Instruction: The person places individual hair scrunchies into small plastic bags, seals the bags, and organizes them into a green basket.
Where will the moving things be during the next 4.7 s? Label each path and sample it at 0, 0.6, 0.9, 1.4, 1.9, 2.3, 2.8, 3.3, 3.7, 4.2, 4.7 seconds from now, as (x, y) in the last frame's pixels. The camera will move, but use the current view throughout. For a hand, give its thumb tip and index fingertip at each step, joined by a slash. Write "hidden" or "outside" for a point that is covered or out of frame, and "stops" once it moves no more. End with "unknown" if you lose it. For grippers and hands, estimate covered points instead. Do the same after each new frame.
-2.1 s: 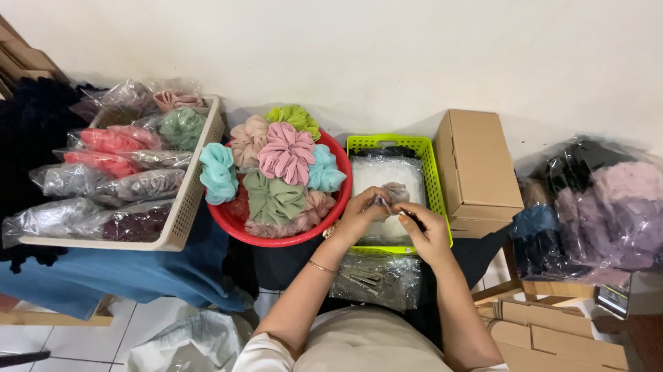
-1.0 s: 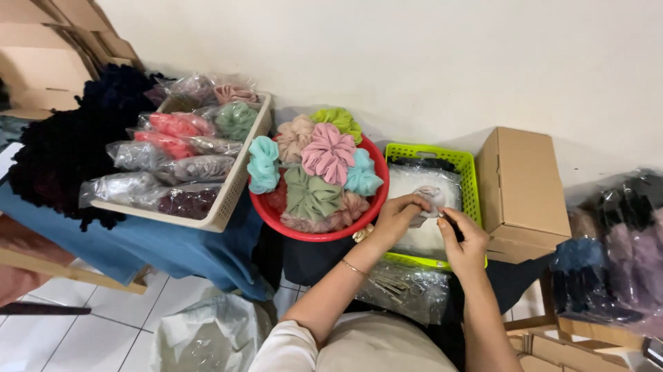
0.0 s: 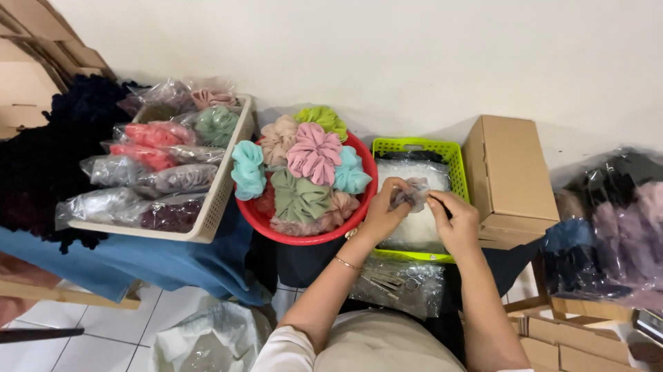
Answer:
black thread snips: (443, 208) (432, 216) (437, 214) (438, 214) (436, 215) (437, 216) (432, 217) (456, 219) (456, 220) (439, 221) (441, 218)
right hand: (430, 196)/(425, 193) (418, 205)/(411, 200) (427, 204)/(421, 201) (428, 206)/(419, 199) (426, 207)/(420, 198) (428, 206)/(419, 200) (421, 206)/(418, 200) (446, 208)/(437, 203) (448, 208)/(440, 201) (427, 207)/(417, 198) (433, 205)/(424, 200)

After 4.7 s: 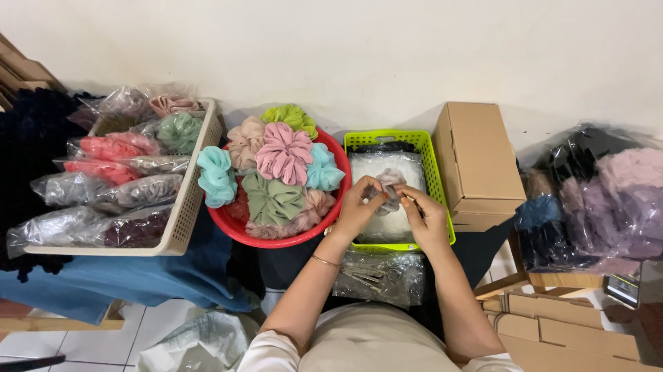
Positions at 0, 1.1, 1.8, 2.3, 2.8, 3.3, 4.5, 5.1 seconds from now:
left hand: (385, 197)/(382, 189) (381, 194)/(377, 188) (387, 195)/(382, 169) (388, 195)/(388, 164) (390, 196)/(390, 165) (384, 201)/(388, 164) (386, 200)/(389, 169) (386, 205)/(389, 186)

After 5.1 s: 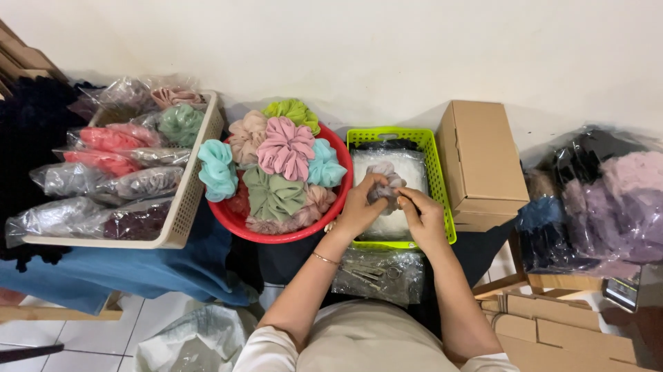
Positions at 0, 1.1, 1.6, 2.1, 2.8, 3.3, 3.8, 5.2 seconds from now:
pale grey-mauve scrunchie: (384, 184) (384, 187) (383, 187) (386, 189) (385, 188) (387, 194) (387, 193) (383, 229)
black thread snips: (413, 206) (422, 206) (411, 209) (422, 207) (413, 208) (421, 208) (419, 212) (469, 275)
left hand: (387, 203)/(390, 184) (386, 205)/(388, 164) (386, 199)/(388, 160) (383, 200)/(388, 165) (387, 201)/(392, 165) (386, 190)/(392, 169) (386, 201)/(393, 169) (385, 227)/(383, 216)
right hand: (402, 195)/(395, 188) (409, 194)/(402, 186) (398, 199)/(391, 193) (408, 197)/(398, 191) (399, 199)/(392, 191) (408, 196)/(400, 189) (407, 199)/(398, 198) (453, 268)/(454, 254)

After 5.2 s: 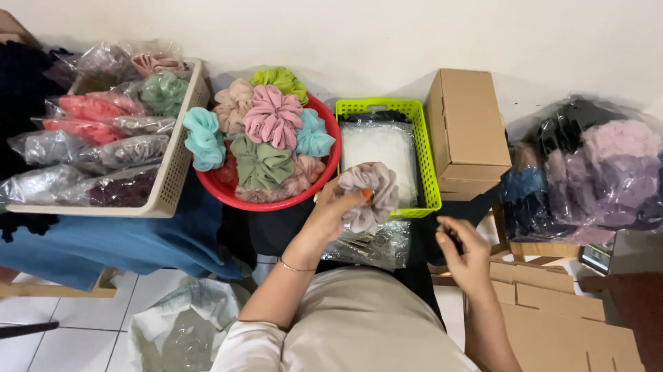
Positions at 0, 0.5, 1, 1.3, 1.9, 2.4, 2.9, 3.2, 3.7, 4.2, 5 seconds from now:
pale grey-mauve scrunchie: (369, 194) (382, 217) (391, 224) (366, 205) (363, 214) (380, 240) (379, 245) (380, 243) (380, 237) (353, 182) (355, 167)
black thread snips: (452, 239) (429, 212) (427, 214) (457, 215) (451, 246) (449, 222) (427, 234) (425, 234) (449, 216) (448, 225) (433, 226)
left hand: (371, 192)/(369, 182) (388, 230)/(390, 190) (391, 244)/(400, 201) (370, 206)/(369, 175) (345, 208)/(353, 198) (362, 245)/(386, 208) (371, 257)/(393, 217) (374, 256)/(395, 218) (373, 253)/(386, 208) (358, 181)/(346, 154) (346, 159)/(342, 140)
right hand: (437, 232)/(438, 219) (426, 213)/(417, 189) (422, 208)/(412, 196) (445, 211)/(439, 196) (440, 246)/(440, 233) (443, 223)/(429, 203) (425, 234)/(411, 215) (424, 232)/(409, 216) (439, 216)/(431, 198) (437, 227)/(441, 206) (446, 218)/(445, 217)

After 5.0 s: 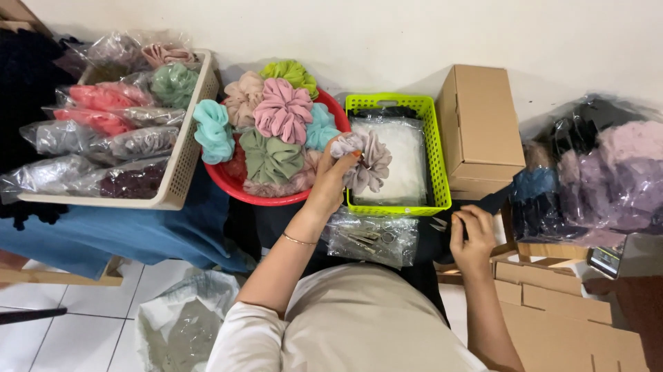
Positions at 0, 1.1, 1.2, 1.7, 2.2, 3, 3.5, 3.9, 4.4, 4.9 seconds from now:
pale grey-mauve scrunchie: (364, 160) (363, 185) (363, 186) (358, 186) (449, 171) (484, 198) (419, 206) (401, 181) (397, 183) (410, 183)
small clear plastic bag: hidden hidden hidden hidden hidden (384, 161) (390, 156) (388, 153) (387, 144) (380, 140)
left hand: (355, 152)/(351, 133) (357, 179)/(354, 159) (357, 180)/(356, 161) (351, 180)/(347, 161) (405, 159)/(421, 145) (394, 173)/(397, 162) (384, 159)/(392, 140) (378, 151)/(394, 152) (380, 127)/(382, 126) (363, 114)/(374, 107)
right hand: (454, 214)/(454, 214) (455, 213)/(452, 206) (457, 211)/(454, 210) (457, 211)/(455, 214) (453, 186)/(470, 168) (484, 211)/(511, 190) (435, 207)/(419, 174) (411, 181)/(395, 161) (412, 180)/(397, 169) (419, 190)/(409, 166)

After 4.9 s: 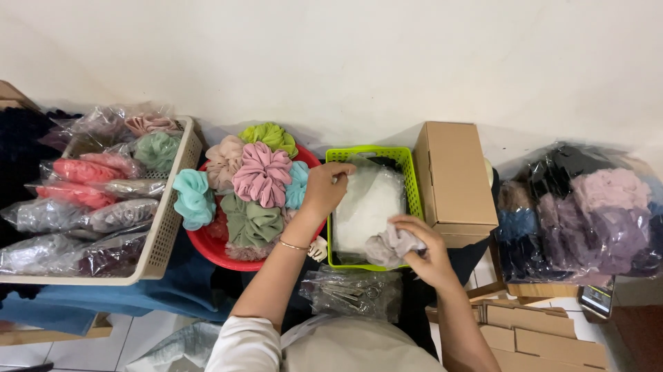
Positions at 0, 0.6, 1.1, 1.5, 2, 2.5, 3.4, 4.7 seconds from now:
pale grey-mauve scrunchie: (392, 244) (381, 253) (376, 253) (387, 277) (397, 270) (406, 283) (387, 238) (376, 256)
small clear plastic bag: (363, 196) (366, 225) (367, 226) (372, 234) (372, 241) (369, 231) (377, 232) (376, 251)
left hand: (344, 173)/(354, 166) (371, 218)/(381, 207) (372, 212)/(374, 215) (360, 212)/(370, 219) (352, 242)/(351, 247) (338, 216)/(350, 195) (359, 232)/(371, 207) (350, 237)/(345, 250)
right hand: (402, 250)/(390, 228) (396, 255)/(372, 240) (393, 259)/(375, 247) (403, 276)/(384, 266) (412, 274)/(395, 259) (424, 285)/(399, 268) (414, 247)/(397, 234) (412, 253)/(412, 259)

